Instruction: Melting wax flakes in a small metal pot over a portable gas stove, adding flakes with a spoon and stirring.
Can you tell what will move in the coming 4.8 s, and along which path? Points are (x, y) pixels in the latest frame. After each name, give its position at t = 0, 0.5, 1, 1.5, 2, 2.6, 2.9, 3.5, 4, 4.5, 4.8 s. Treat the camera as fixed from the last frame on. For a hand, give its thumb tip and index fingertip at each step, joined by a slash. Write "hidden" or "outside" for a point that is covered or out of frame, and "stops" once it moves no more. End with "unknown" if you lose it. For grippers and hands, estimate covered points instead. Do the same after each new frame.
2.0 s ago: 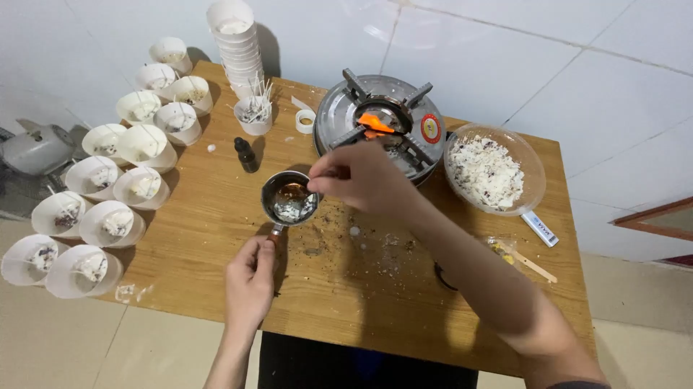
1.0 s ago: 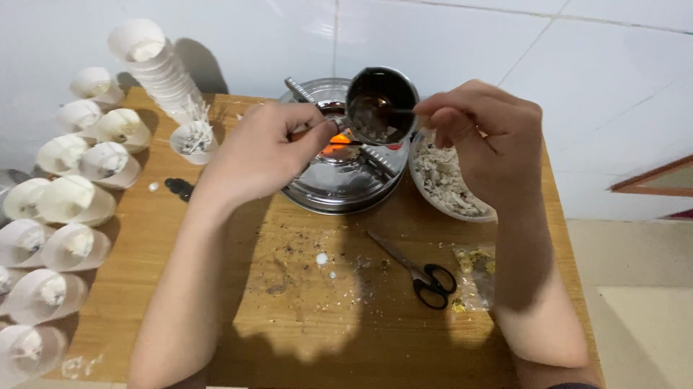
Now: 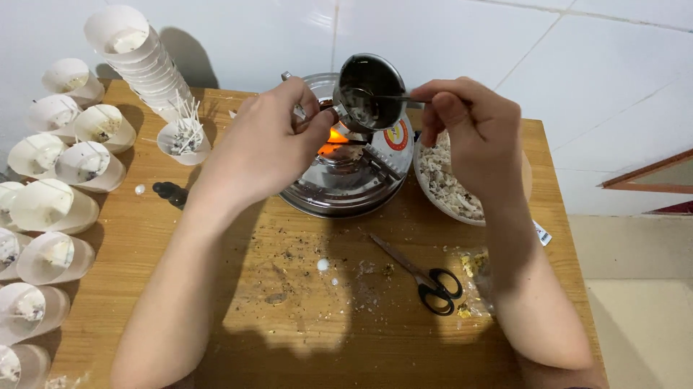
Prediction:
thin metal spoon: (396, 98) (401, 88) (398, 115) (404, 97) (399, 89) (395, 112) (399, 98) (390, 91) (394, 95) (397, 112) (395, 97)
left hand: (328, 114)/(311, 133) (334, 123)/(317, 134) (328, 118)/(305, 132) (331, 122)/(310, 134) (330, 124)/(313, 135) (330, 124)/(312, 134) (326, 118)/(300, 136) (314, 115)/(284, 130) (323, 121)/(292, 132) (322, 116)/(300, 132) (320, 113)/(295, 131)
right hand: (438, 93)/(415, 95) (447, 92)/(425, 96) (444, 95)/(416, 115) (456, 90)/(433, 100) (447, 94)/(425, 98) (437, 89)/(423, 121) (454, 85)/(442, 105) (450, 95)/(424, 108) (437, 98)/(417, 101) (437, 96)/(416, 117) (448, 87)/(430, 100)

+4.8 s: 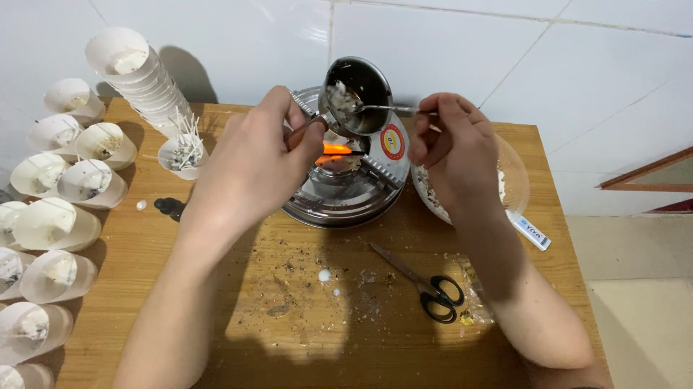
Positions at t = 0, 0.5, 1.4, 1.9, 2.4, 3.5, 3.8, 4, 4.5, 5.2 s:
thin metal spoon: (390, 108) (375, 113) (405, 81) (402, 81) (391, 98) (390, 102) (384, 124) (391, 125) (375, 129) (389, 104)
right hand: (442, 97)/(425, 110) (421, 116)/(401, 122) (460, 92)/(436, 95) (460, 103)/(435, 102) (460, 134)/(417, 111) (436, 109)/(416, 112) (429, 131)/(407, 140) (449, 126)/(422, 135) (419, 133)/(396, 152) (442, 106)/(418, 116)

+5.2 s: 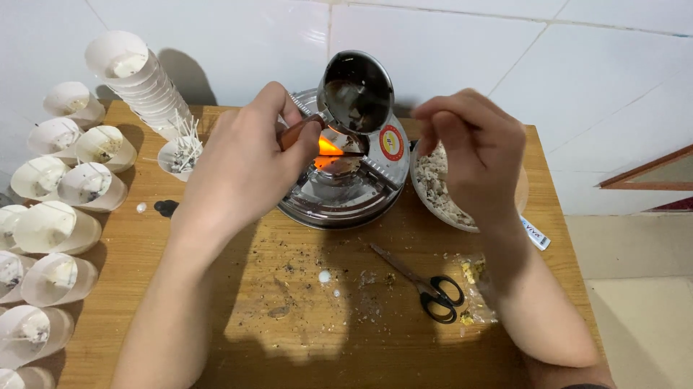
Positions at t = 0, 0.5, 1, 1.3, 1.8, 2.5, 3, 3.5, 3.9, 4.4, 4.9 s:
small metal pot with wooden handle: (356, 93) (359, 93) (358, 95) (350, 99) (357, 102) (361, 99) (365, 105) (363, 101) (363, 96) stops
thin metal spoon: (388, 105) (396, 107) (396, 100) (369, 134) (404, 99) (398, 98) (390, 102) (393, 119) (412, 99) (418, 85) (390, 107)
right hand: (440, 106)/(416, 116) (447, 106)/(421, 124) (440, 107)/(420, 120) (403, 130)/(389, 154) (463, 90)/(440, 108) (437, 107)/(417, 114) (431, 114)/(411, 117) (433, 101)/(412, 129) (460, 95)/(444, 122) (467, 105)/(442, 112) (419, 122)/(402, 130)

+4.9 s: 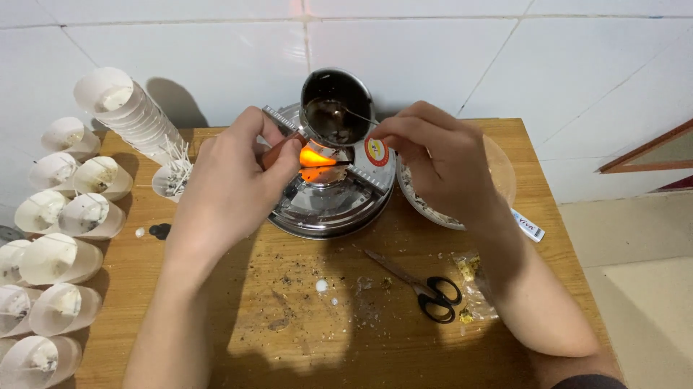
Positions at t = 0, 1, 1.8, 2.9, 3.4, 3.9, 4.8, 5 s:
right hand: (392, 129)/(376, 138) (405, 123)/(389, 137) (411, 123)/(383, 132) (410, 116)/(389, 128) (394, 131)/(376, 136) (396, 132)/(383, 145) (396, 129)/(383, 141) (399, 127)/(382, 139)

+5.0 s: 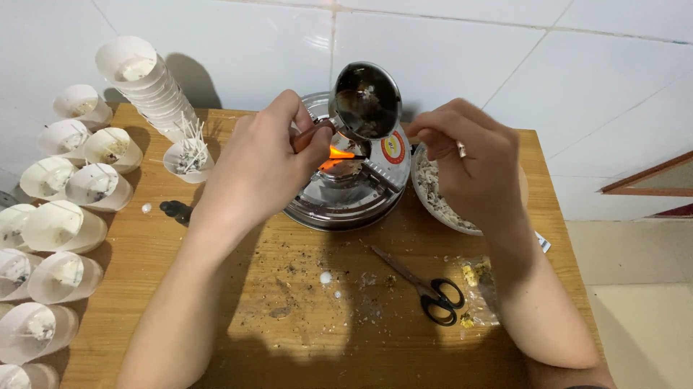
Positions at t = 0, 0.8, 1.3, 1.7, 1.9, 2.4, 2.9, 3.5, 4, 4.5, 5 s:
small metal pot with wooden handle: (365, 100) (365, 101) (363, 104) (361, 102) (361, 99) (359, 98) (365, 103) (367, 112) (368, 105) (358, 88) (364, 101)
thin metal spoon: (390, 117) (400, 108) (382, 127) (378, 127) (398, 111) (395, 122) (384, 122) (386, 122) (392, 107) (397, 113) (387, 121)
left hand: (325, 129)/(300, 148) (324, 130)/(299, 148) (325, 132)/(302, 150) (323, 133)/(300, 148) (324, 131)/(299, 149) (320, 127)/(294, 145) (325, 131)/(300, 150) (329, 140)/(303, 153) (326, 133)/(297, 149) (311, 125)/(289, 142) (321, 135)/(298, 148)
right hand: (427, 124)/(409, 134) (442, 118)/(426, 131) (419, 129)/(404, 144) (414, 131)/(399, 140) (431, 114)/(416, 127) (429, 122)/(416, 140) (417, 123)/(403, 134) (414, 125)/(400, 137) (423, 116)/(410, 126) (437, 115)/(423, 128) (424, 129)/(409, 136)

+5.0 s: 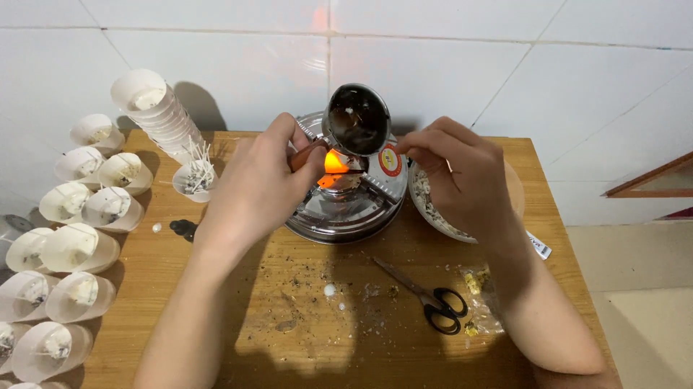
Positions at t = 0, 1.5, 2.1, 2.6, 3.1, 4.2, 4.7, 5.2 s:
thin metal spoon: (379, 137) (379, 133) (384, 126) (393, 121) (385, 127) (382, 134) (390, 135) (386, 126)
right hand: (414, 144)/(400, 151) (414, 141)/(395, 145) (420, 137)/(405, 143) (431, 130)/(412, 139) (420, 136)/(404, 141) (427, 117)/(414, 139) (420, 125)/(409, 144) (417, 134)/(405, 142)

